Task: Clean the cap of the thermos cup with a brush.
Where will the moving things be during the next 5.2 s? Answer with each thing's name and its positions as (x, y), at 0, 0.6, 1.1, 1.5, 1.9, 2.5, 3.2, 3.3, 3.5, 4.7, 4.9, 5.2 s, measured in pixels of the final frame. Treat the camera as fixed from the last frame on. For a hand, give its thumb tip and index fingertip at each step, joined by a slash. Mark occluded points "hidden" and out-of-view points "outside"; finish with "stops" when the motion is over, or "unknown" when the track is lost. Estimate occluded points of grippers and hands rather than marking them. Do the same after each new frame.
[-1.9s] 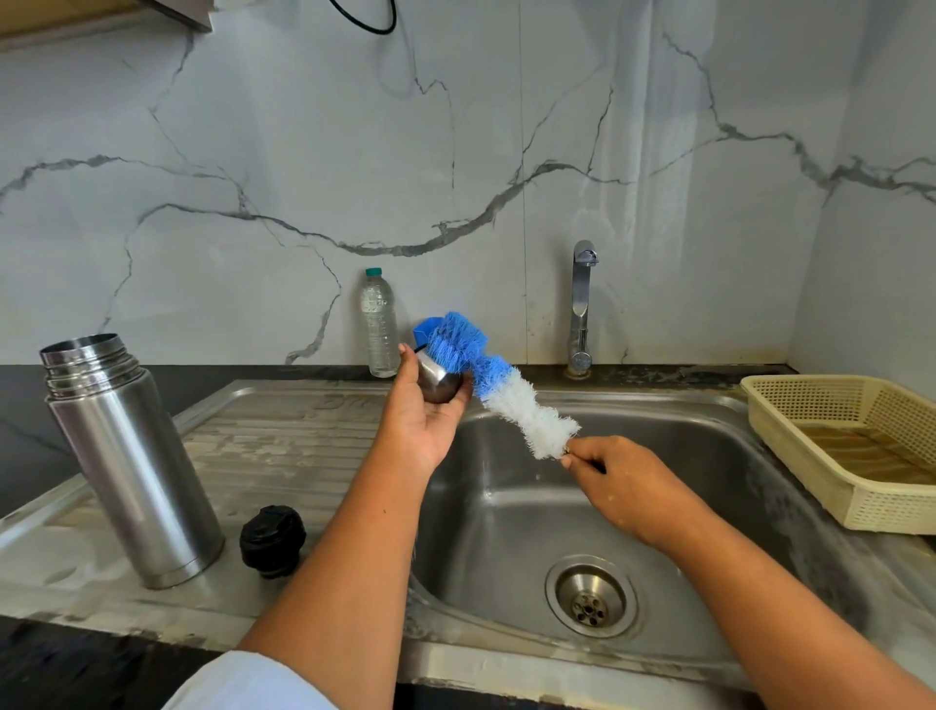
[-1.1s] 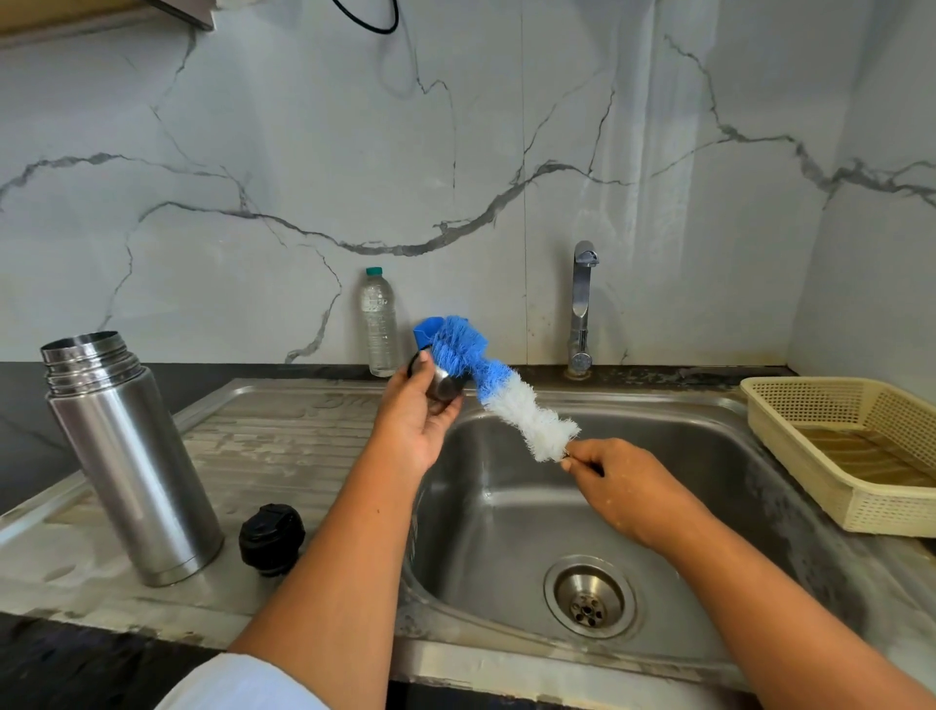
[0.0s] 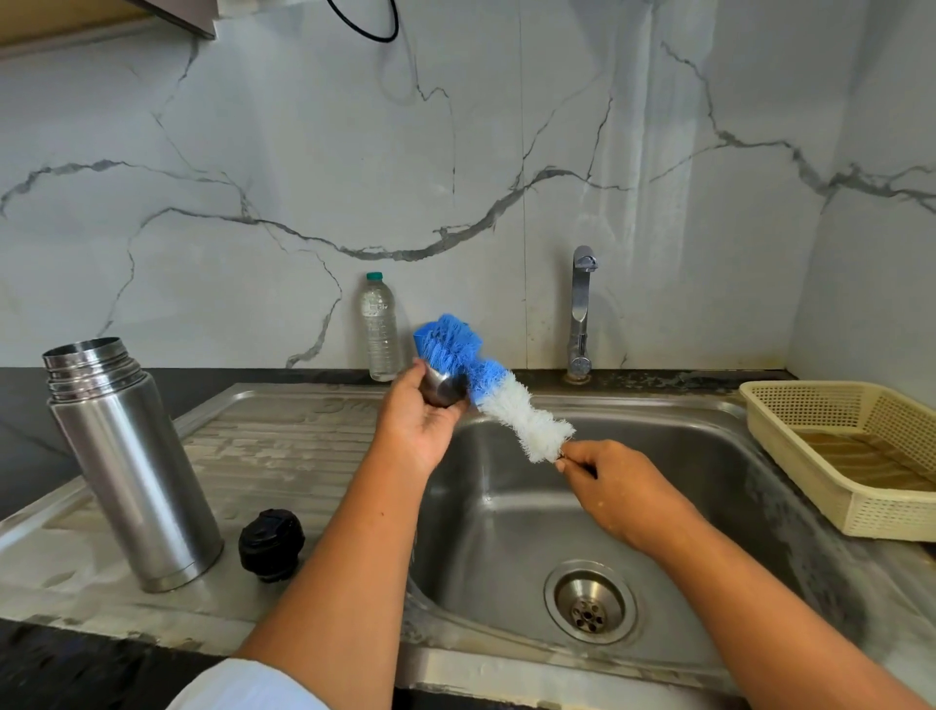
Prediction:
small steel thermos cap: (442, 385) (442, 378) (431, 375) (421, 364) (450, 364) (454, 357) (465, 362) (472, 367) (444, 372) (417, 382) (423, 382) (431, 370)
blue and white bottle brush: (507, 400) (516, 398) (514, 392) (518, 393) (518, 379) (521, 376) (544, 379) (545, 382) (537, 372) (515, 408) (510, 403) (498, 408)
left hand: (430, 365)/(441, 364) (430, 358)/(436, 362) (415, 374)/(440, 375) (404, 360)/(425, 358) (429, 362)/(448, 362) (431, 358)/(450, 360) (449, 354)/(460, 358) (462, 362)/(463, 368) (448, 353)/(438, 357) (401, 349)/(412, 362) (412, 350)/(420, 363) (418, 345)/(434, 356)
right hand: (560, 460)/(563, 489) (574, 455)/(565, 474) (574, 449)/(573, 478) (576, 449)/(573, 478) (568, 443)/(563, 469) (568, 441)/(559, 463) (586, 438)/(579, 463) (589, 440)/(582, 466) (592, 442)/(577, 461) (598, 440)/(592, 432) (593, 424)/(588, 421) (581, 429)/(580, 457)

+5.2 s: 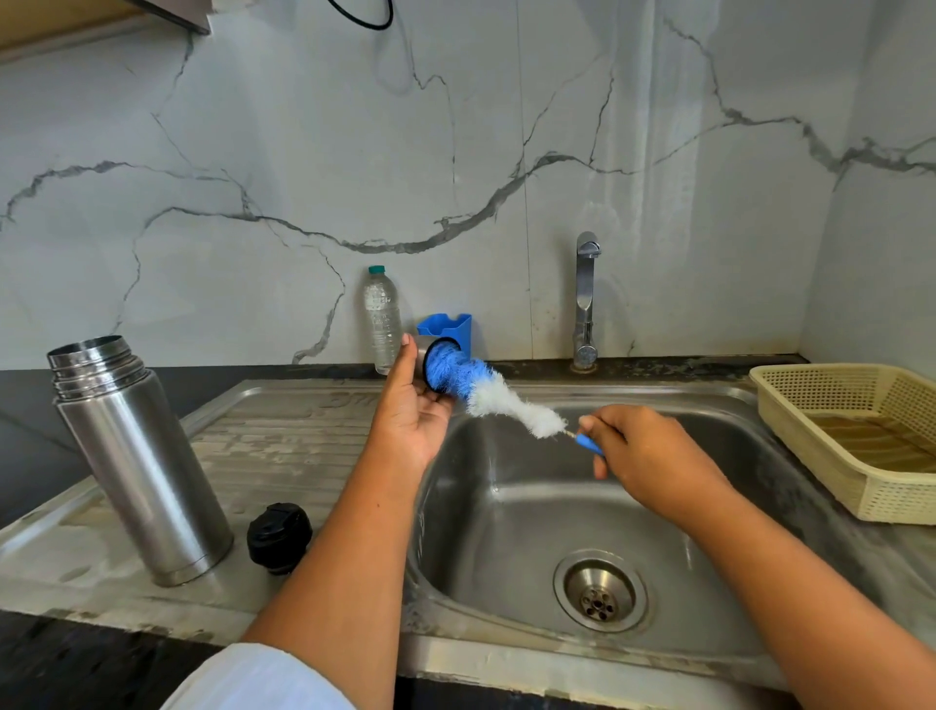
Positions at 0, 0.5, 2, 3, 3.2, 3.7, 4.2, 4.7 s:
small steel thermos cap: (434, 362) (427, 365) (419, 374) (432, 389) (429, 390) (436, 391) (442, 394) (446, 393)
blue and white bottle brush: (502, 398) (497, 395) (479, 416) (506, 411) (512, 405) (532, 392) (533, 390) (525, 393)
left hand: (420, 337)/(437, 348) (414, 343)/(425, 356) (409, 337)/(420, 350) (417, 339)/(428, 360) (404, 337)/(422, 364) (416, 342)/(436, 364) (419, 344)/(444, 375) (419, 342)/(443, 370)
right hand: (587, 418)/(586, 446) (580, 426)/(591, 423) (558, 442)/(557, 492) (584, 438)/(582, 449) (600, 429)/(593, 420) (631, 408)/(627, 390) (639, 408)/(632, 390) (627, 410)/(619, 394)

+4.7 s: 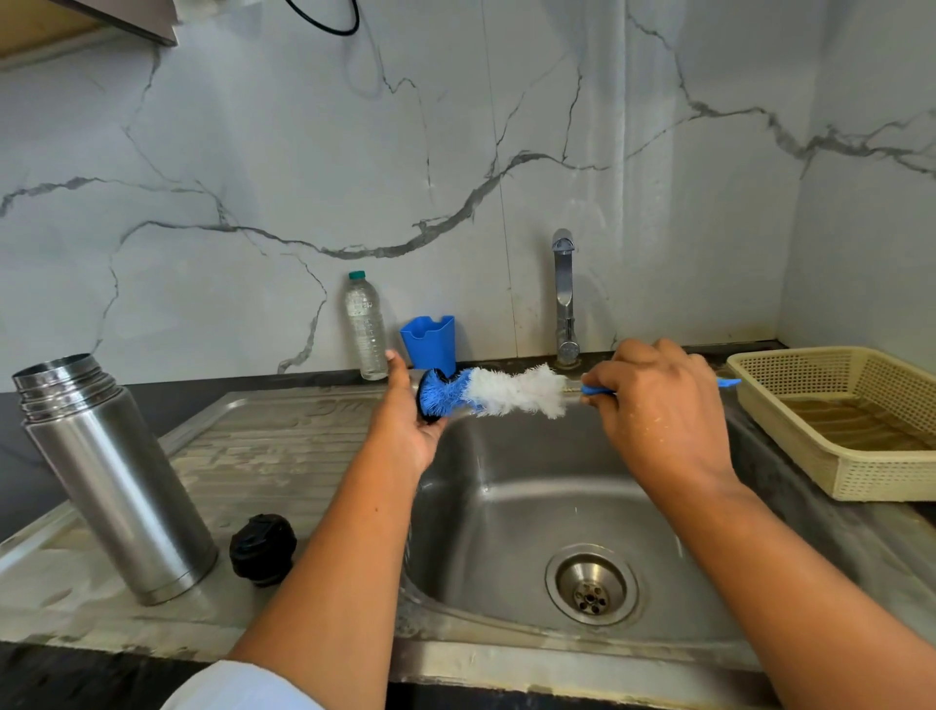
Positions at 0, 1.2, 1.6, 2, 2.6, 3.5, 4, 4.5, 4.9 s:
small steel thermos cap: (429, 395) (434, 374) (421, 352) (418, 350) (429, 340) (415, 368) (433, 352) (397, 375) (418, 379)
blue and white bottle brush: (505, 391) (513, 380) (493, 380) (494, 386) (500, 376) (483, 402) (500, 380) (479, 403) (477, 378)
left hand: (398, 346)/(425, 372) (423, 344)/(432, 366) (397, 336)/(416, 347) (395, 338)/(412, 349) (414, 339)/(422, 341) (391, 329)/(413, 339) (415, 344)/(424, 354) (378, 334)/(403, 349) (397, 342)/(416, 350)
right hand: (605, 403)/(597, 388) (606, 399)/(608, 385) (572, 391)/(584, 420) (570, 403)/(578, 441) (570, 400)/(572, 431) (554, 420)/(564, 462) (564, 410)/(572, 437) (556, 412)/(578, 457) (548, 407)/(552, 457)

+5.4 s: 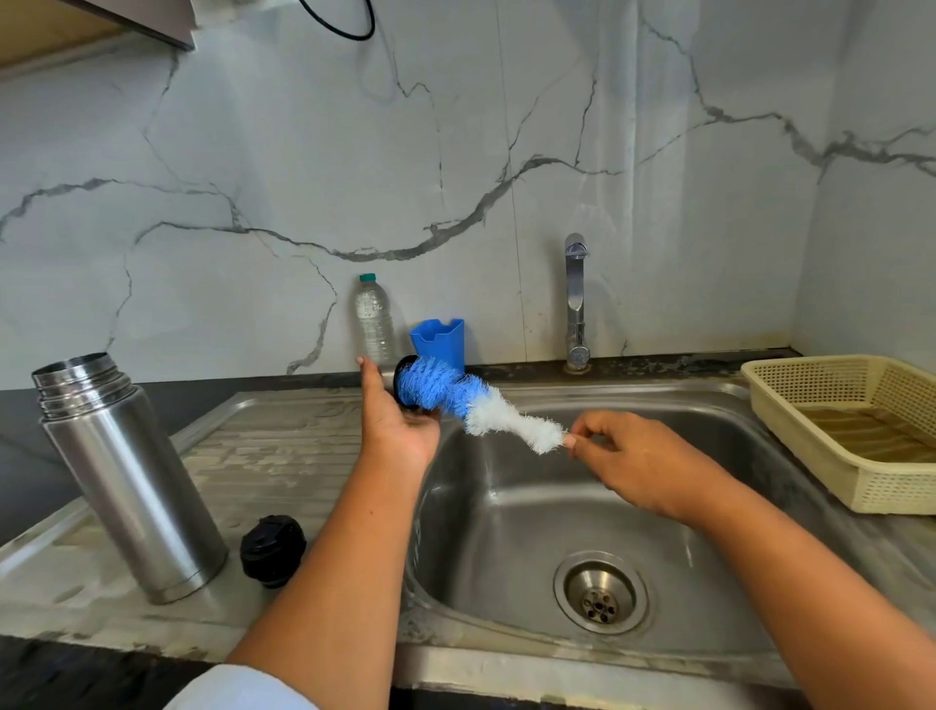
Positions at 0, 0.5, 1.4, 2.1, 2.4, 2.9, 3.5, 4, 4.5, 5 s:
small steel thermos cap: (402, 381) (427, 363) (428, 392) (408, 373) (414, 373) (450, 356) (414, 382) (415, 376) (412, 372) (426, 360)
blue and white bottle brush: (490, 411) (502, 401) (499, 413) (477, 413) (483, 417) (509, 393) (492, 402) (474, 414) (483, 406) (495, 396)
left hand: (374, 346)/(418, 360) (416, 338)/(426, 358) (415, 342)/(429, 360) (385, 328)/(419, 351) (393, 333)/(418, 350) (415, 344)/(440, 366) (394, 337)/(431, 360) (386, 341)/(433, 355) (385, 335)/(432, 344) (397, 339)/(417, 356)
right hand: (564, 436)/(569, 454) (571, 428)/(579, 465) (568, 448)/(573, 445) (546, 443)/(558, 488) (550, 444)/(550, 492) (568, 443)/(565, 441) (546, 427)/(572, 410) (537, 439)/(557, 478) (550, 427)/(555, 479) (554, 447)/(573, 441)

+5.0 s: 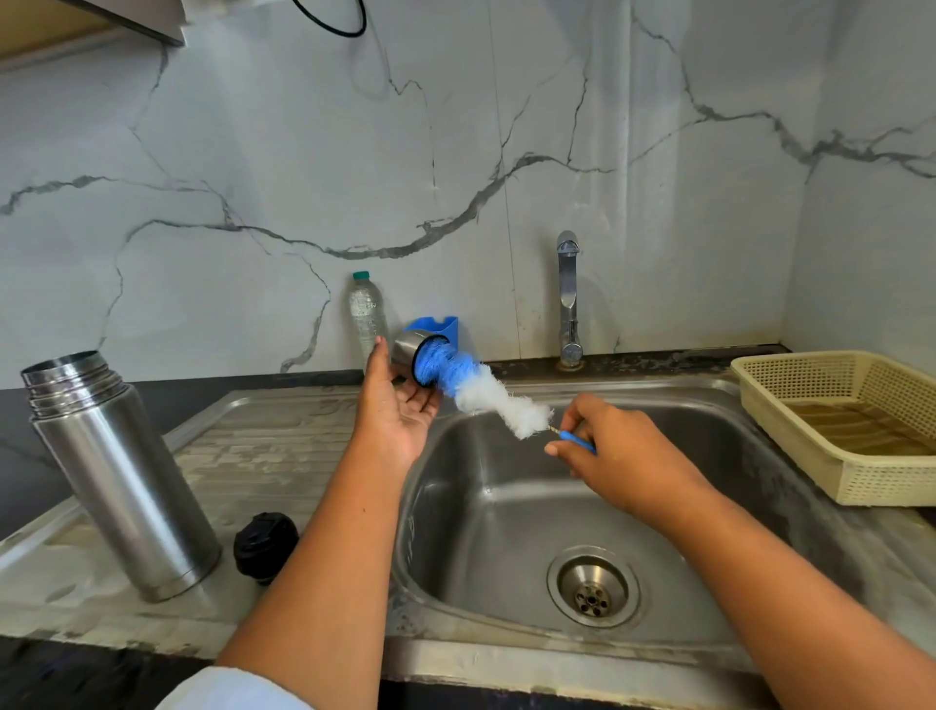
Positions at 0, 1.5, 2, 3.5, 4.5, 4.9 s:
small steel thermos cap: (420, 357) (427, 348) (417, 378) (425, 355) (424, 364) (425, 366)
left hand: (390, 336)/(410, 353) (407, 334)/(417, 348) (382, 319)/(415, 347) (381, 325)/(422, 355) (410, 333)/(428, 338) (393, 329)/(421, 357)
right hand: (545, 442)/(565, 436) (552, 411)/(556, 434) (546, 429)/(563, 457) (558, 420)/(564, 436) (540, 423)/(549, 466) (544, 433)/(550, 452)

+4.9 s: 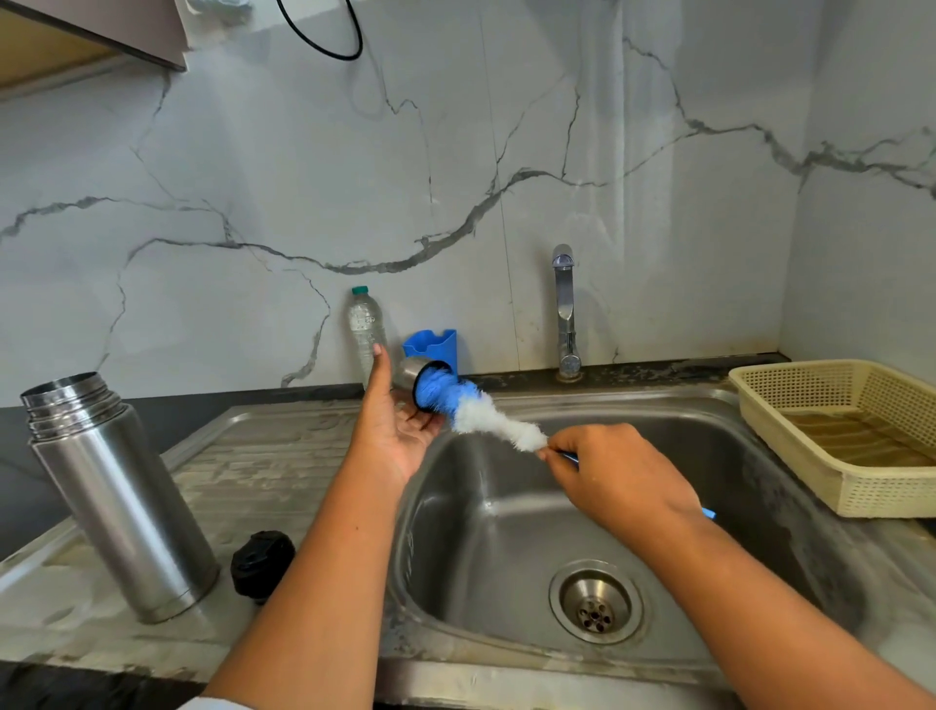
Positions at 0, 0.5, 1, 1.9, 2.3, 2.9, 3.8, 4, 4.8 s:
small steel thermos cap: (423, 381) (405, 386) (421, 379) (399, 380) (414, 377) (417, 383) (418, 396) (421, 394) (400, 388)
left hand: (391, 344)/(419, 372) (398, 346)/(409, 355) (414, 347)/(426, 357) (382, 342)/(407, 353) (397, 344)/(417, 349) (402, 348)/(418, 355) (416, 357)/(425, 372) (412, 359)/(426, 370) (387, 352)/(406, 363)
right hand: (541, 447)/(548, 466) (535, 446)/(548, 485) (542, 438)/(552, 472) (523, 455)/(533, 498) (530, 442)/(536, 490) (545, 439)/(546, 470) (551, 422)/(560, 425) (536, 452)/(536, 486) (548, 439)/(549, 474)

